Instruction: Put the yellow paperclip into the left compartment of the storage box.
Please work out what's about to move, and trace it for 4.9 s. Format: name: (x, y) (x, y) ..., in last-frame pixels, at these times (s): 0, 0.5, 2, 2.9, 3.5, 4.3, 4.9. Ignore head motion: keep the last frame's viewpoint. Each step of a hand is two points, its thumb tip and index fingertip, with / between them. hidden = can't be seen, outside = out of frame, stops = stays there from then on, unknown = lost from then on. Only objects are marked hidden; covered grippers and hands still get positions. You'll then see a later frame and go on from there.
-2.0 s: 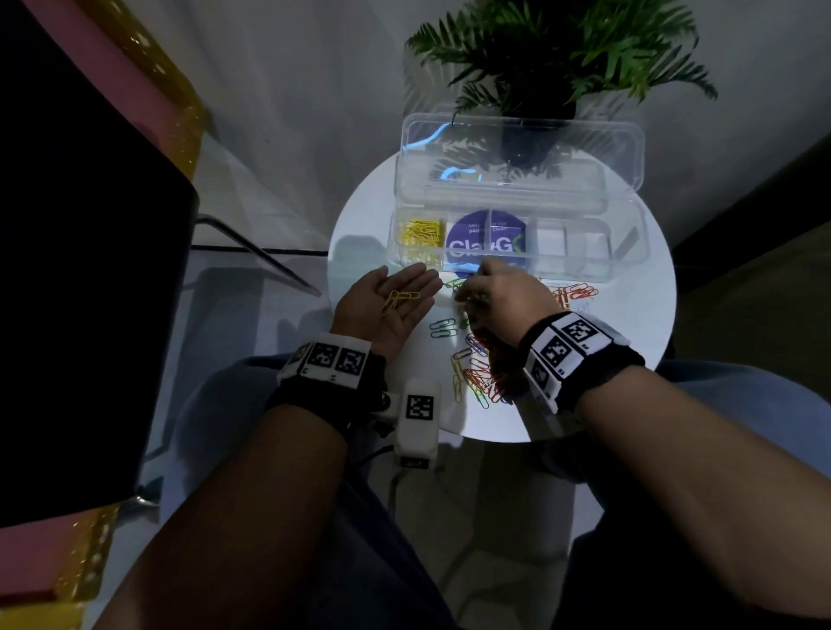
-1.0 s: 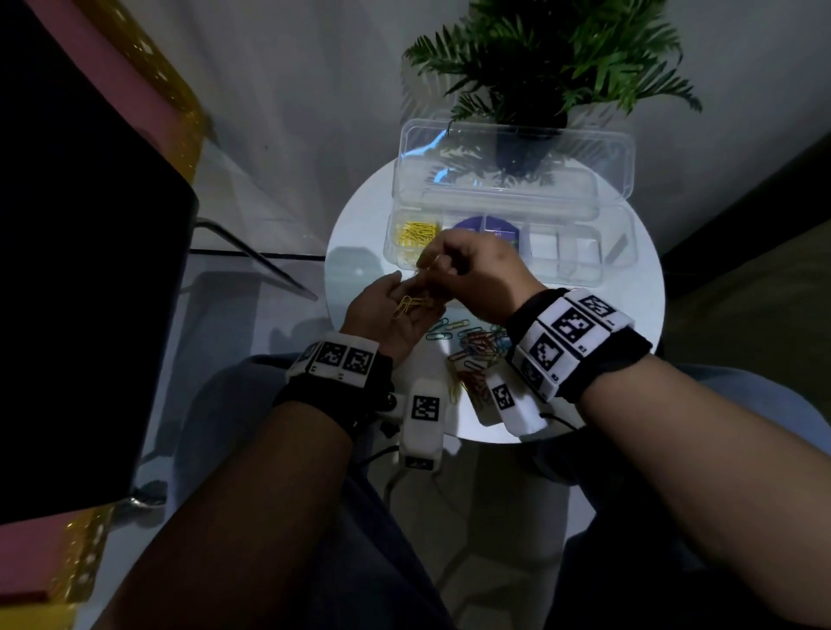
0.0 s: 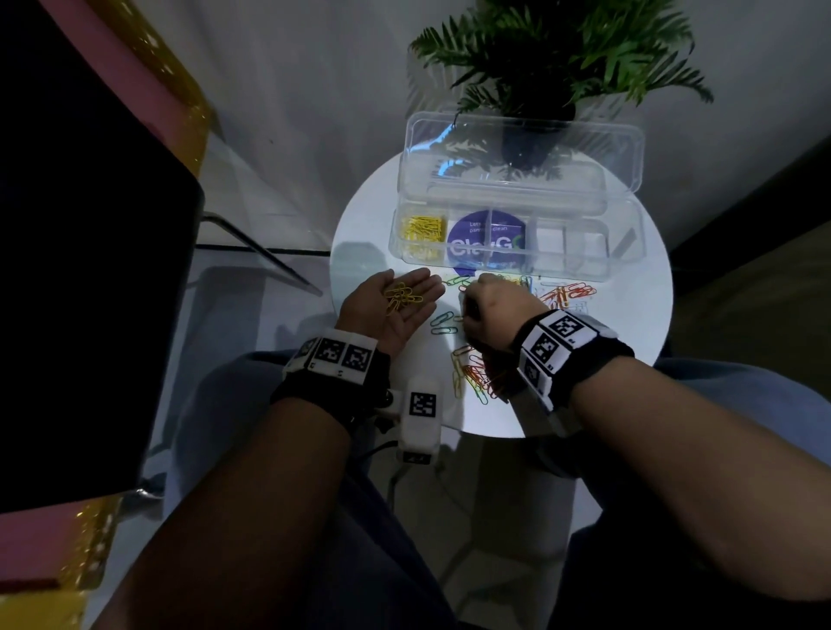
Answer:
left hand: (397, 275)/(435, 275) (391, 276)/(428, 276) (387, 275)/(423, 275) (415, 276)/(443, 273) (402, 268)/(422, 263) (401, 272)/(418, 270) (399, 272)/(426, 267)
right hand: (464, 317)/(468, 313) (462, 315)/(470, 305) (448, 348)/(456, 338) (430, 291)/(423, 284) (463, 336)/(458, 326) (487, 340)/(470, 335) (465, 332)/(475, 331)

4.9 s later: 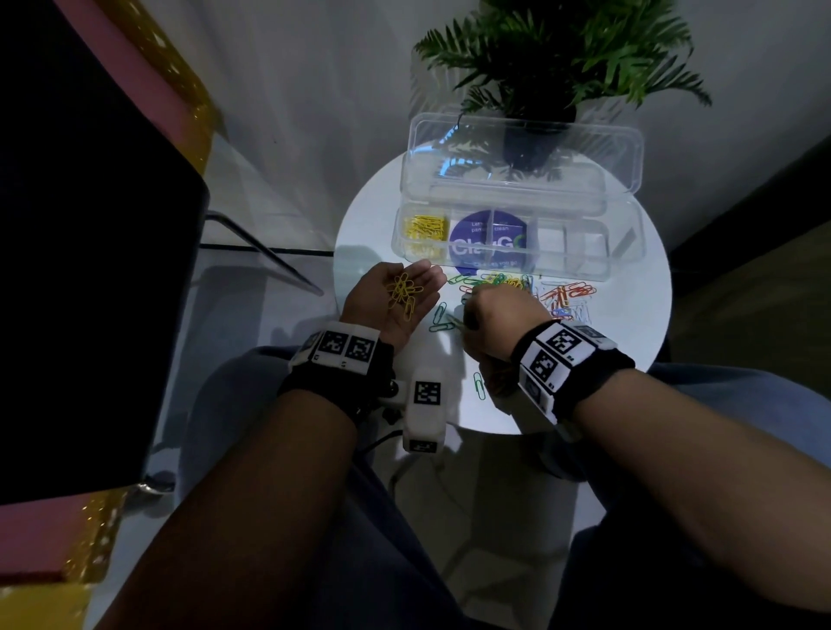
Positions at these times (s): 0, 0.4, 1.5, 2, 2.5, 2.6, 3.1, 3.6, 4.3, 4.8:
left hand: (402, 270)/(429, 265) (402, 271)/(428, 266) (418, 264)/(441, 260) (419, 265)/(448, 263) (415, 265)/(445, 262) stops
right hand: (467, 330)/(477, 329) (451, 323)/(467, 314) (440, 267)/(432, 264) (520, 305)/(499, 292) (480, 303)/(471, 296) (474, 308)/(463, 299) (475, 310)/(481, 303) (486, 305)/(486, 305) (510, 286)/(503, 282) (490, 302)/(490, 302)

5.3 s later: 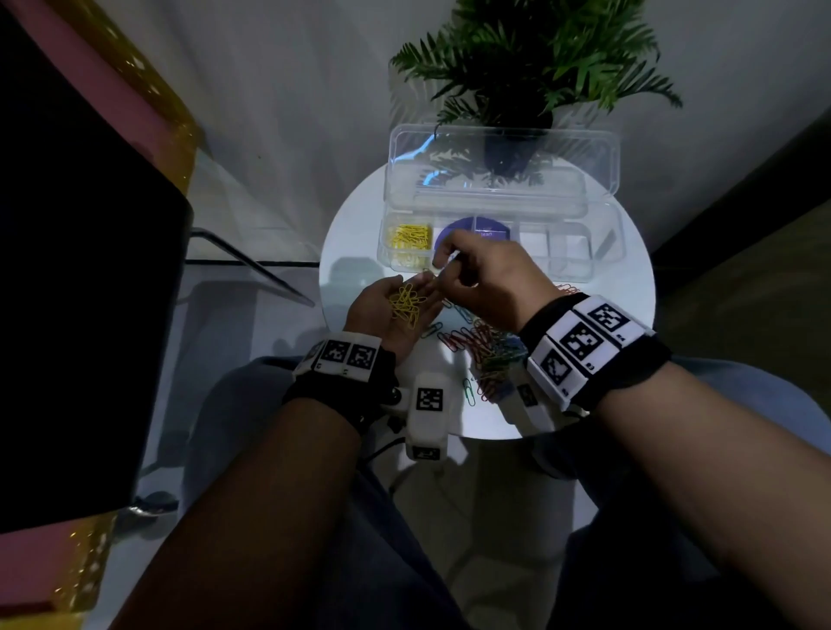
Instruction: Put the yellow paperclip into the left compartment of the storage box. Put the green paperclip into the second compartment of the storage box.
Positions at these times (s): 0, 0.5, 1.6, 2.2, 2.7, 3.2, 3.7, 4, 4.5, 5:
bunch of yellow paperclips: hidden hidden hidden hidden hidden hidden hidden (425, 303) (398, 302) (392, 305)
left hand: (405, 281)/(430, 276) (416, 277)/(439, 269) (437, 269)/(448, 271) (419, 291)/(437, 293) (416, 281)/(426, 281) (424, 286)/(436, 284) (424, 287)/(437, 286) (418, 274)/(448, 283) (396, 280)/(427, 283) (389, 284)/(422, 290)
right hand: (443, 278)/(442, 274) (434, 270)/(421, 265) (514, 304)/(497, 295) (488, 291)/(485, 288) (480, 308)/(480, 302) (463, 312)/(460, 301) (466, 309)/(473, 303) (445, 277)/(430, 275) (462, 305)/(465, 302) (484, 292)/(483, 285)

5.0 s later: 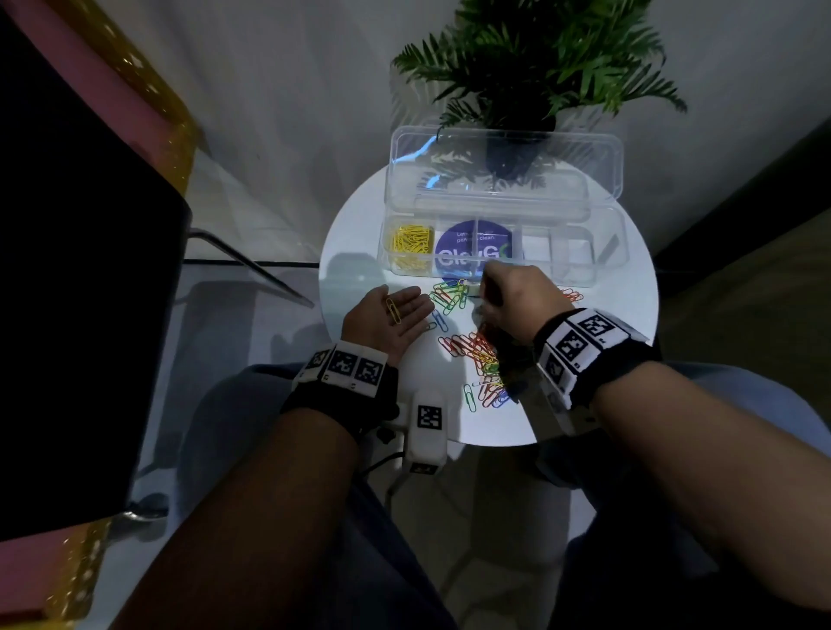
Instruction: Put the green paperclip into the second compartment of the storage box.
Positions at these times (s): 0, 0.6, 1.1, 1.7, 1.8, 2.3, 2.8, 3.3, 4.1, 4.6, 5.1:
bunch of yellow paperclips: (392, 309) (393, 310) (392, 306) (392, 304) (391, 303) (413, 303) stops
left hand: (390, 288)/(423, 294) (392, 288)/(424, 292) (392, 284)/(424, 289) (391, 283)/(423, 287) (390, 283)/(422, 287) (413, 283)/(433, 284) (412, 284)/(449, 287) (409, 284)/(441, 287) (410, 281)/(446, 283) stops
right hand: (486, 297)/(485, 290) (477, 296)/(471, 289) (474, 299)/(468, 295) (481, 308)/(474, 300) (476, 306)/(469, 298) (423, 291)/(420, 283) (492, 327)/(494, 334) (498, 347)/(494, 340) (509, 317)/(508, 315) (496, 348)/(496, 347) (483, 340)/(486, 328)

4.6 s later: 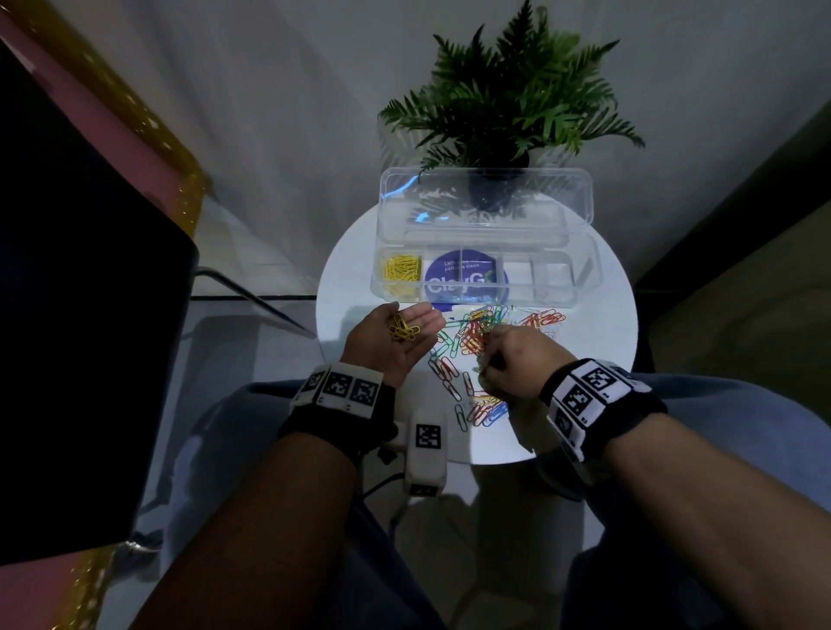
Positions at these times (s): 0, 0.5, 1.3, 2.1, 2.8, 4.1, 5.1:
left hand: (401, 305)/(435, 307) (401, 306)/(434, 306) (409, 313)/(440, 313) (406, 315)/(436, 315) (407, 315)/(440, 315) (428, 321)/(443, 315) (402, 313)/(432, 315)
right hand: (484, 368)/(484, 367) (471, 361)/(474, 349) (453, 316)/(444, 311) (496, 397)/(487, 376) (484, 351)/(485, 347) (418, 329)/(404, 318) (473, 346)/(480, 350)

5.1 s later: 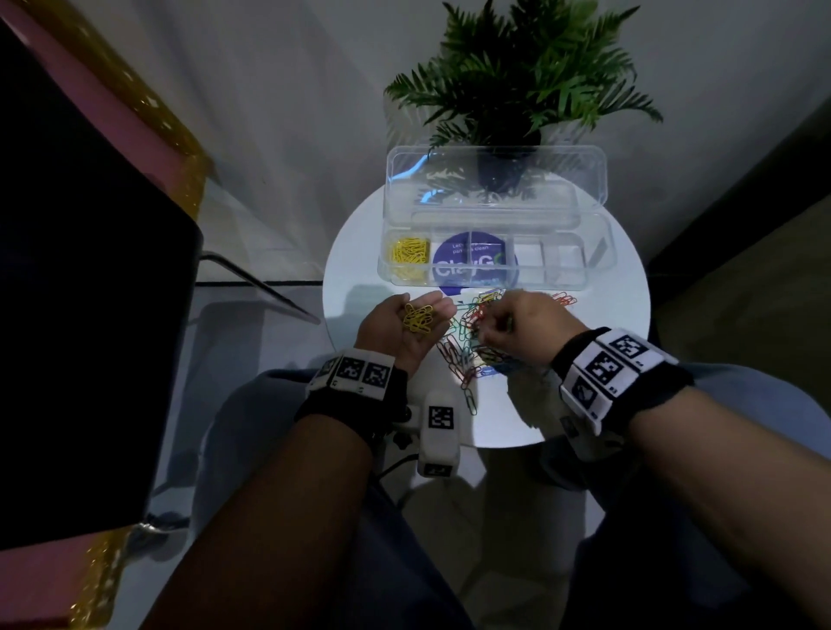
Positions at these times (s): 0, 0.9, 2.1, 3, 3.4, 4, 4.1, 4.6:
right hand: (483, 330)/(490, 333) (482, 337)/(483, 330) (473, 347)/(480, 339) (496, 303)/(484, 303) (475, 319)/(467, 319) (463, 295)/(453, 288) (444, 302)/(430, 298) (494, 329)/(483, 330)

